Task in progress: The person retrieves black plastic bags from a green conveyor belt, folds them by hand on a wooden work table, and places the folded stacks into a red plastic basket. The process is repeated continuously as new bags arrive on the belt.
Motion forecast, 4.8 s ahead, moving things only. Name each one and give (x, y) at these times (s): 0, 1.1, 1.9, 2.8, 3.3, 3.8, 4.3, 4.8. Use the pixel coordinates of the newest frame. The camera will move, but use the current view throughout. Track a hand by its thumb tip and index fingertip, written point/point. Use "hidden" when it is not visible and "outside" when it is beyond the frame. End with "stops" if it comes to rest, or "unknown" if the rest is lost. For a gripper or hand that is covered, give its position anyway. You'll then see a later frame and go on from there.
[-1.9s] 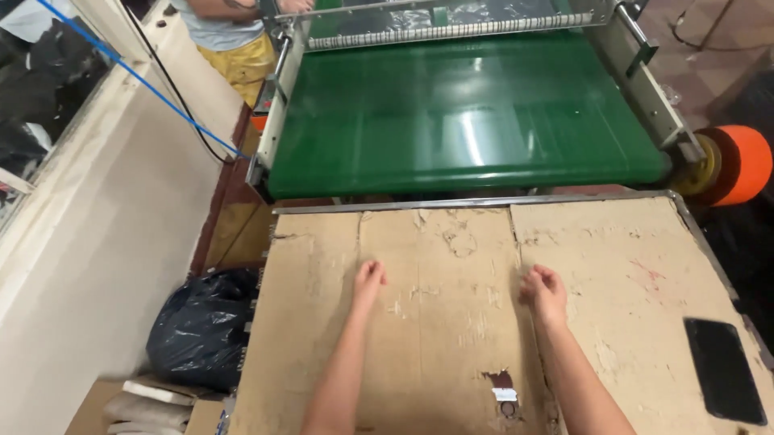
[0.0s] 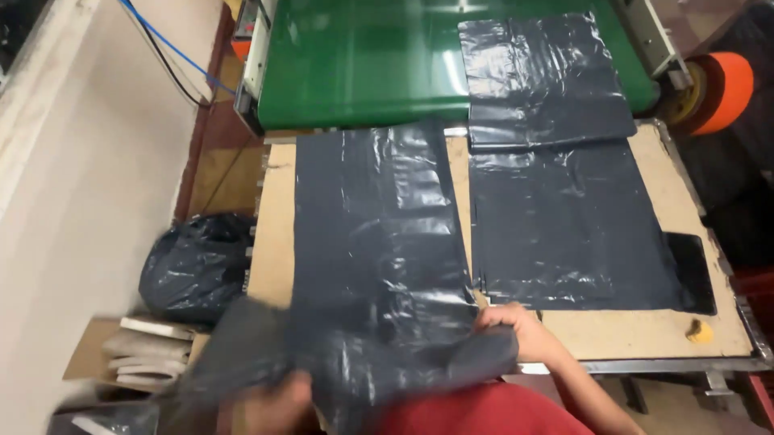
black plastic bag stack: (363, 296) (383, 213) (386, 228) (380, 277) (384, 273) (393, 289) (358, 283) (358, 283)
left hand: (304, 334)/(319, 329) (335, 288)/(311, 285) (319, 215)/(363, 220) (383, 268)/(367, 239) (342, 351)/(334, 351) (333, 287)/(334, 291) (411, 275)/(409, 245) (511, 255)/(520, 235)
right hand: (476, 333)/(481, 336) (463, 256)/(475, 242) (422, 190)/(428, 187) (387, 264)/(398, 231) (372, 352)/(366, 309) (422, 318)/(417, 323) (494, 295)/(516, 260) (526, 255)/(525, 253)

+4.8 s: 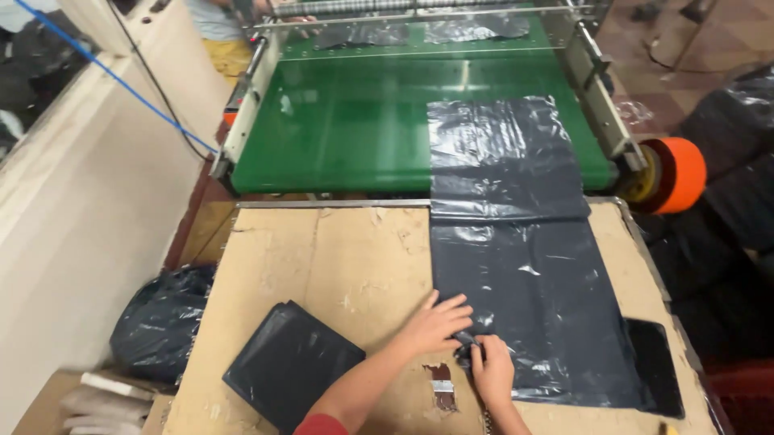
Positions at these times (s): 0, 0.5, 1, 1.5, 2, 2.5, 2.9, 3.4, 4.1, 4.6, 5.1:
black plastic bag stack: (522, 254) (517, 275) (498, 350) (485, 313) (489, 310) (479, 303) (491, 359) (485, 364) (534, 394) (555, 402) (368, 340)
left hand: (459, 343)/(469, 321) (479, 371)/(506, 375) outside (423, 223)/(411, 239) (433, 247)/(417, 230) (469, 271)/(482, 286) (388, 275)/(415, 290) (423, 352)/(402, 331) (505, 327)/(498, 372) (518, 350)/(510, 339) (296, 351)/(283, 338)
right hand: (474, 345)/(474, 342) (592, 368)/(600, 347) (681, 374)/(689, 377) (556, 268)/(567, 266) (543, 260)/(572, 253) (538, 242)/(543, 241) (578, 380)/(580, 375) (588, 428)/(572, 408) outside outside (388, 383)/(396, 367)

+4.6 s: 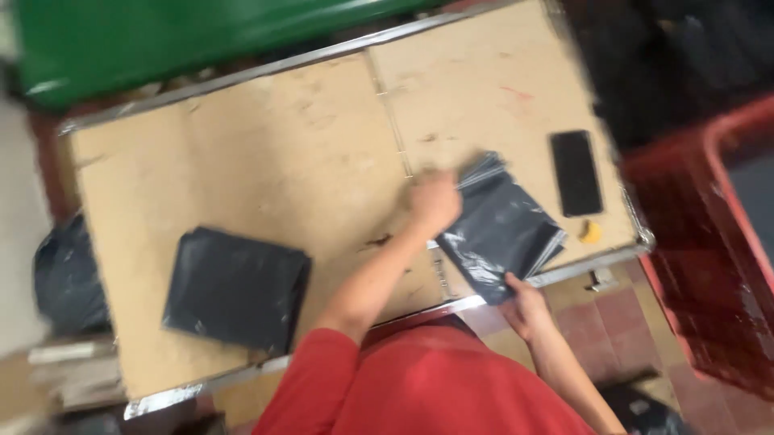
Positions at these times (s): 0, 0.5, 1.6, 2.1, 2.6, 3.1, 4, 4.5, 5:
black plastic bag stack: (237, 291) (237, 291) (237, 291) (756, 221) hidden hidden hidden hidden hidden
black plastic bag stack: (498, 230) (296, 239) (336, 272) outside outside outside outside hidden hidden
left hand: (458, 195)/(449, 186) (216, 280)/(193, 272) (323, 297)/(289, 256) outside/(764, 203) (604, 236)/(596, 229) (533, 275)/(525, 267) (307, 332)/(310, 323) (249, 337)/(255, 328) (193, 327)/(262, 287)
right hand: (500, 265)/(500, 271) (336, 270)/(339, 252) (365, 292)/(370, 280) outside outside (575, 240)/(594, 231) unknown

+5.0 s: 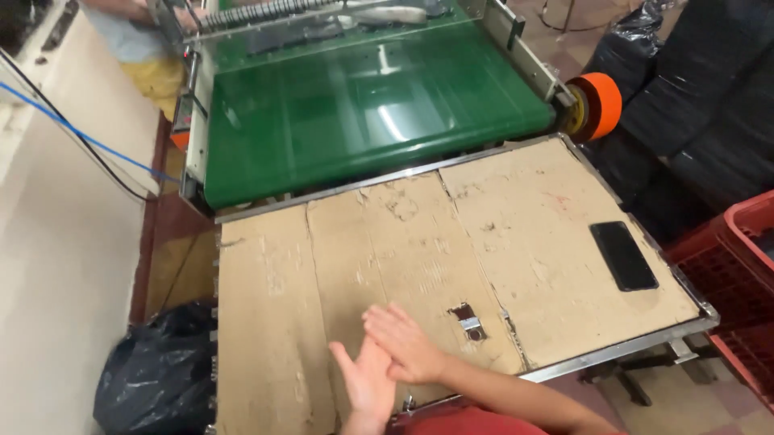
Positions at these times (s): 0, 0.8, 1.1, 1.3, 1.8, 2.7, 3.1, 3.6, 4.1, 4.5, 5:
black plastic bag stack: hidden outside outside outside outside outside outside outside outside (315, 104) (332, 241)
black plastic bag stack: hidden outside outside outside outside outside outside outside outside (450, 70) (507, 188)
left hand: (332, 335)/(388, 305) (342, 306)/(336, 309) (356, 286)/(336, 276) (373, 290)/(350, 271) (373, 289)/(352, 273) (371, 289)/(355, 275) (351, 247)/(352, 248) (327, 194)/(335, 202) (306, 170)/(321, 175) (313, 180)/(309, 196) (361, 383)/(368, 393)
right hand: (386, 365)/(363, 316) (439, 268)/(422, 272) (477, 262)/(500, 237) (469, 275)/(491, 241) (470, 275)/(491, 241) (471, 274)/(490, 241) (474, 222)/(475, 215) (472, 173)/(464, 176) (469, 138)/(456, 149) (477, 163)/(477, 171) (439, 280)/(426, 290)

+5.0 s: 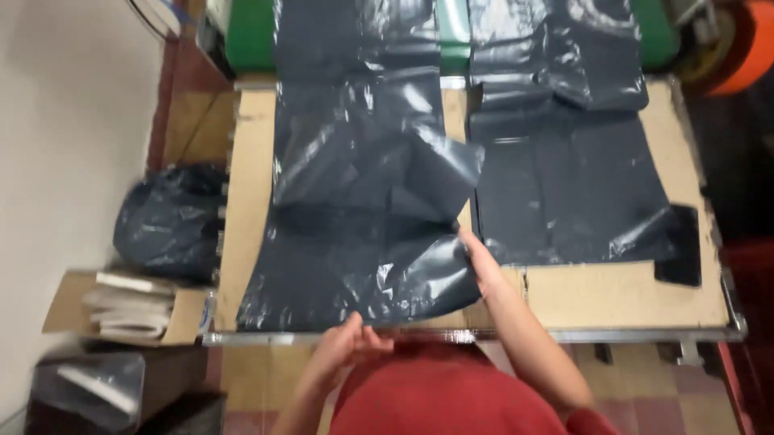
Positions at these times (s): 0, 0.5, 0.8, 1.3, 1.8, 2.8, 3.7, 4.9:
black plastic bag stack: (360, 169) (354, 234) (342, 244) (326, 263) (305, 352) (368, 173) (362, 168) (367, 242)
left hand: (358, 314)/(362, 321) (396, 317)/(389, 267) (381, 330)/(363, 287) (333, 341)/(288, 320) (258, 378)/(263, 356) (285, 167)/(279, 174) (325, 159)/(353, 162) (332, 319)/(324, 314)
right hand: (464, 229)/(446, 234) (450, 270)/(449, 268) (429, 268)/(447, 264) (441, 275)/(450, 266) (468, 286)/(460, 276) (432, 120)/(437, 118) (399, 112)/(408, 107) (354, 320)/(342, 289)

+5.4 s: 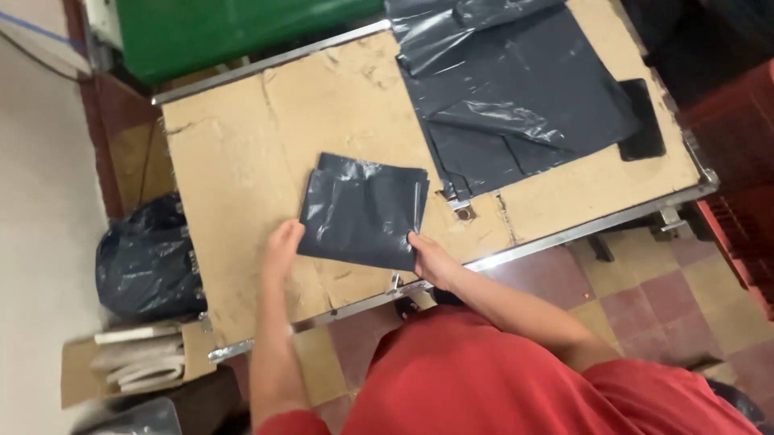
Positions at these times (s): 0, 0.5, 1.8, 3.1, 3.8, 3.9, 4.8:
black plastic bag stack: (364, 214) (330, 219) stops
black plastic bag stack: (508, 85) (492, 62) (493, 47) (460, 133) (459, 131) (457, 128) (478, 173)
left hand: (294, 223)/(303, 227) (363, 166)/(352, 154) (472, 200)/(462, 148) (408, 62)/(391, 78) (510, 128)/(503, 105) (514, 142)/(511, 115) (406, 142)/(387, 139)
right hand: (405, 234)/(397, 235) (561, 105)/(564, 98) (586, 65)/(600, 16) (536, 42)/(543, 39) (507, 28)/(527, 15) (507, 21)/(520, 12) (589, 186)/(570, 170)

